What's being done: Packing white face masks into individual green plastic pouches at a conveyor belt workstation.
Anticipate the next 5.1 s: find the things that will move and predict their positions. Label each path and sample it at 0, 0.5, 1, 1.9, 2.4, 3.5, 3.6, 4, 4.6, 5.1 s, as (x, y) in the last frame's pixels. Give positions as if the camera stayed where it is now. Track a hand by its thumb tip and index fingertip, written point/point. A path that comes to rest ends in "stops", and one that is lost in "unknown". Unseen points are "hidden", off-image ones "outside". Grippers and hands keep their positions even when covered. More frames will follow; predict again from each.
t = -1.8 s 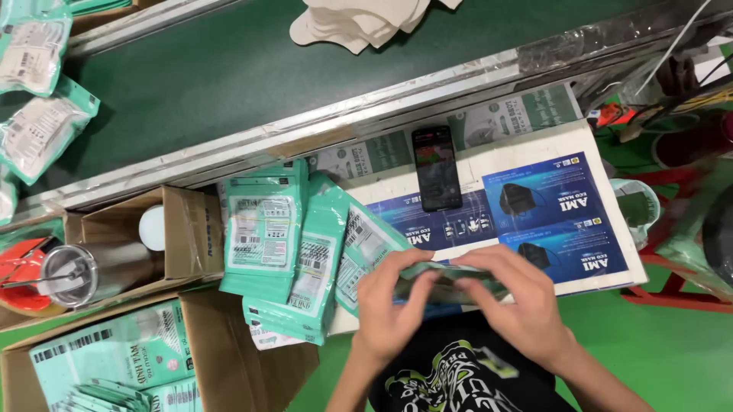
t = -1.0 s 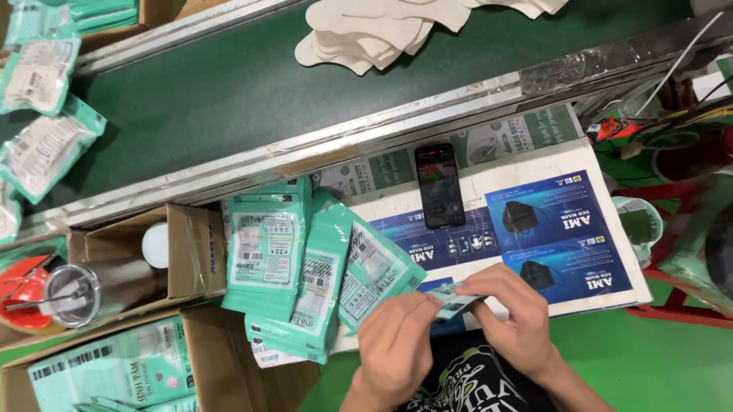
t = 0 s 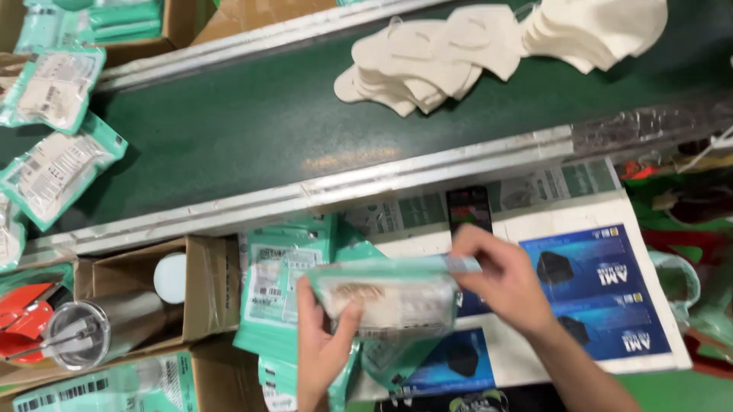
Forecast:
green plastic pouch: (384, 300) (156, 263) stops
green plastic pouch: (395, 355) (395, 355) (395, 355) (395, 355) (426, 336) (469, 384) (477, 385) (458, 361) (449, 361) (454, 339)
stack of white face masks: (424, 59) (306, 95) (300, 192) (518, 338) (555, 318) outside outside outside (527, 364) (481, 357)
left hand: (356, 305)/(331, 271) (273, 110)/(226, 103) (298, 215)/(241, 165) (521, 360)/(507, 310) (448, 392)/(443, 367) outside outside (432, 395)/(440, 372) (531, 403)/(527, 381) outside/(547, 395)
right hand: (457, 277)/(455, 267) (317, 120)/(331, 81) (344, 204)/(351, 119) (524, 360)/(539, 310) (567, 342)/(575, 310) outside outside outside (525, 381)/(518, 351) (496, 369)/(483, 330)

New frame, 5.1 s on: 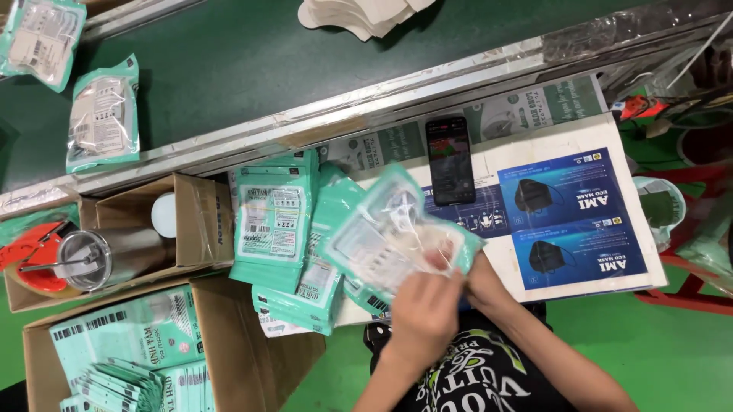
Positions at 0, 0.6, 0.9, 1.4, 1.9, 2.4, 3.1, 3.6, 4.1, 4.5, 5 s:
green plastic pouch: (399, 240) (451, 283) (456, 279) (447, 283) (370, 278) (61, 115) (66, 145) stops
green plastic pouch: hidden (375, 247) (375, 247) (375, 247) (375, 247) (375, 247) (375, 247) (375, 247) (375, 247) (370, 242) (388, 260)
stack of white face masks: (418, 252) (454, 285) (434, 284) (399, 283) (364, 282) (48, 109) (38, 124) hidden hidden hidden hidden
stack of white face masks: (364, 16) (364, 16) (364, 16) (364, 16) (364, 16) (166, 35) (284, 150) (450, 282) (480, 239) (490, 263) (420, 355)
left hand: (448, 293)/(459, 269) (422, 270)/(425, 258) (446, 270)/(443, 260) (423, 287)/(423, 279) (315, 265)/(308, 259) (77, 134)/(10, 137) (310, 185)/(275, 135) (448, 293)/(430, 247) (440, 288)/(421, 262) (376, 281)/(374, 263) (393, 305)/(391, 287)
right hand: (437, 269)/(432, 239) (463, 278)/(453, 264) (464, 269)/(467, 256) (468, 279)/(460, 267) (429, 253)/(424, 241) (210, 81)/(203, 33) (346, 173)/(342, 117) (469, 302)/(473, 261) (488, 256)/(499, 232) (500, 277)/(505, 258) (448, 337)/(429, 320)

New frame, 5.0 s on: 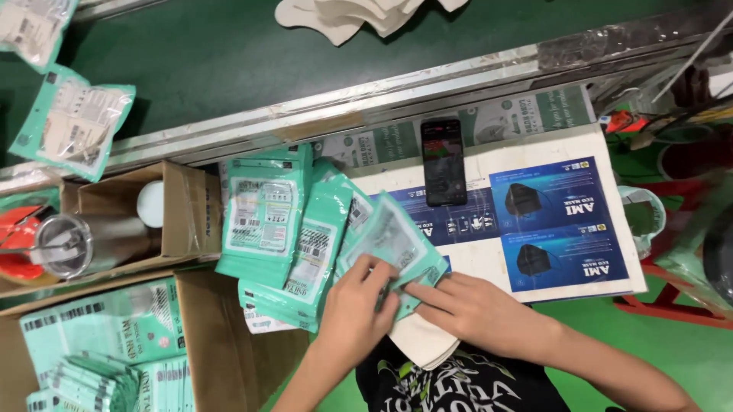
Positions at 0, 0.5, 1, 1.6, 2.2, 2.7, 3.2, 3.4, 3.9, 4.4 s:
green plastic pouch: (389, 250) (384, 220) (369, 250) (387, 230) (432, 267) (450, 278) (423, 270) (390, 262) (113, 111) (90, 90)
stack of white face masks: (426, 338) (470, 285) (444, 272) (408, 251) (441, 275) (420, 274) (400, 273) (393, 272) (131, 124) (99, 92)
stack of white face masks: (361, 15) (361, 15) (361, 15) (361, 15) (361, 15) (361, 15) (361, 15) (361, 15) (361, 15) (212, 6)
left hand: (393, 293)/(392, 275) (391, 280)/(400, 249) (427, 269)/(424, 255) (421, 276)/(427, 256) (429, 263)/(428, 236) (430, 275)/(435, 268) (379, 276)/(380, 269) (331, 256)/(330, 247) (102, 152)/(101, 149) (160, 7)/(164, 34)
right hand: (446, 327)/(428, 310) (479, 304)/(482, 266) (469, 262)/(458, 252) (422, 258)/(420, 244) (458, 269)/(446, 255) (454, 275)/(449, 262) (454, 265)/(447, 249) (432, 257)/(431, 233) (266, 89)/(267, 34) (245, 66)/(246, 0)

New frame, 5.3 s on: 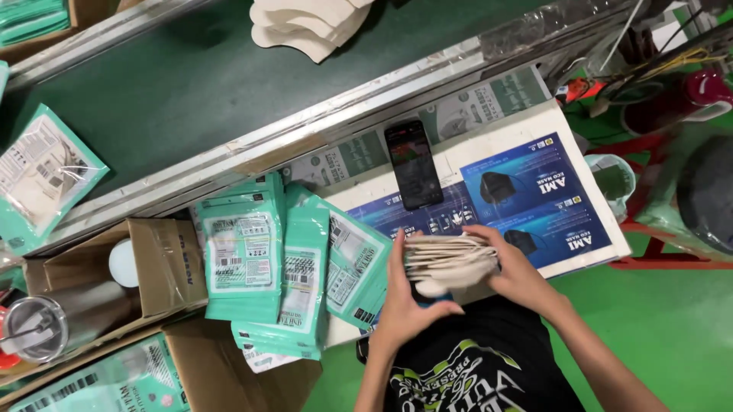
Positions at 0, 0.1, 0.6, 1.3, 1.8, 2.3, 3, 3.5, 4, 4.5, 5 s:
green plastic pouch: (357, 269) (357, 269) (357, 269) (363, 254) (365, 255) (383, 273) (371, 266) (373, 258) (377, 255) (392, 238) (442, 293)
stack of white face masks: (449, 261) (452, 259) (456, 273) (495, 226) (445, 342) (430, 348) (452, 341) (479, 270) (439, 273) (404, 248) (445, 302)
left hand: (461, 310)/(397, 230) (464, 312)/(402, 228) (464, 287)/(441, 239) (370, 295)/(363, 272) (368, 294)/(366, 283) (390, 311)/(391, 295) (351, 290)/(352, 264) (433, 284)/(420, 259) (431, 292)/(430, 277) (430, 292)/(434, 272) (422, 284)/(419, 267)
right hand: (472, 277)/(463, 229) (479, 276)/(473, 233) (459, 294)/(468, 239) (494, 241)/(504, 214) (463, 348)/(437, 317) (450, 334)/(420, 319) (482, 341)/(454, 322) (469, 278)/(470, 247) (456, 266)/(461, 238) (432, 271)/(432, 235) (445, 275)/(433, 253)

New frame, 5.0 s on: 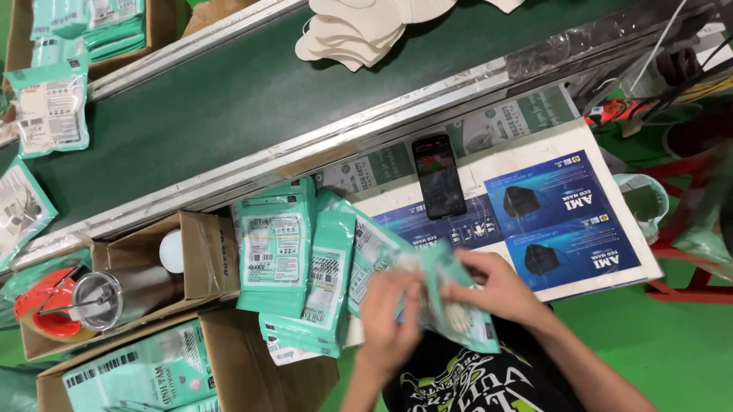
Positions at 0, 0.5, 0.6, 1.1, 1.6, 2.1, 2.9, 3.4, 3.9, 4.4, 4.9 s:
green plastic pouch: (449, 298) (443, 308) (446, 308) (425, 307) (400, 294) (363, 252) (181, 156) (166, 162) stops
stack of white face masks: (452, 307) hidden hidden hidden (395, 298) (357, 255) (182, 156) (175, 157) hidden hidden hidden
stack of white face masks: (475, 10) (475, 10) (475, 10) (475, 10) (475, 10) (475, 10) (475, 10) outside (329, 26) (437, 253) (454, 268)
left hand: (424, 283)/(420, 266) (431, 315)/(428, 307) (436, 321)/(431, 314) (402, 320)/(395, 316) (343, 282)/(334, 279) (355, 279)/(340, 263) (159, 172)/(116, 179) (263, 24)/(253, 44) (344, 72)/(316, 36) (449, 275)/(401, 217) (463, 288)/(447, 255)
right hand: (452, 281)/(442, 259) (463, 308)/(454, 298) (464, 315)/(455, 304) (467, 290)/(455, 275) (435, 267)/(427, 254) (383, 204)/(380, 171) (402, 110)/(405, 80) (364, 29)/outside (381, 63)/outside (460, 271)/(458, 218) (478, 281)/(471, 245)

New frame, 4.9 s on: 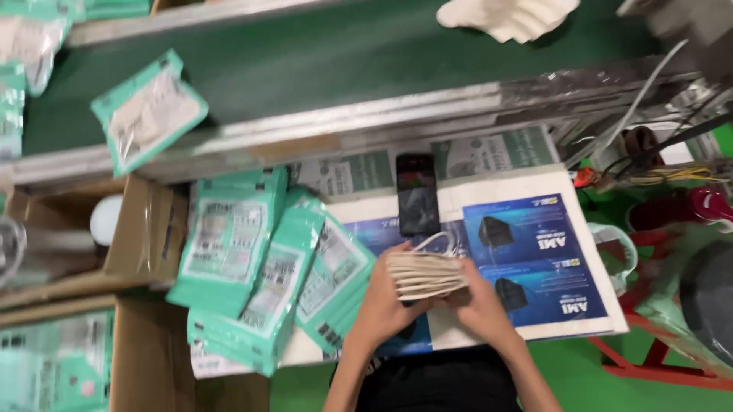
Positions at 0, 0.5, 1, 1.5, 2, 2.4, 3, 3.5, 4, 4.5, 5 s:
green plastic pouch: (336, 280) (336, 280) (335, 254) (347, 260) (342, 266) (374, 310) (359, 280) (374, 297) (409, 318) (448, 306) (538, 354)
stack of white face masks: (427, 275) (504, 291) (500, 313) (416, 396) outside (425, 386) (500, 312) (455, 340) (447, 337) (449, 312) hidden
left hand: (433, 296)/(424, 254) (396, 325)/(394, 299) (339, 300)/(336, 279) (334, 310)/(342, 263) (346, 300)/(345, 288) (374, 345)/(379, 325) (401, 326)/(402, 298) (436, 330)/(432, 310) (467, 368)/(466, 353) (481, 383)/(484, 364) (521, 359)/(531, 347)
right hand: (447, 297)/(446, 260) (496, 309)/(508, 283) (508, 334)/(512, 307) (449, 409)/(420, 381) outside/(427, 397) (453, 385)/(419, 361) (498, 326)/(510, 293) (481, 332)/(481, 311) (471, 356)/(469, 324) (478, 352)/(483, 328) (583, 348)/(575, 332)

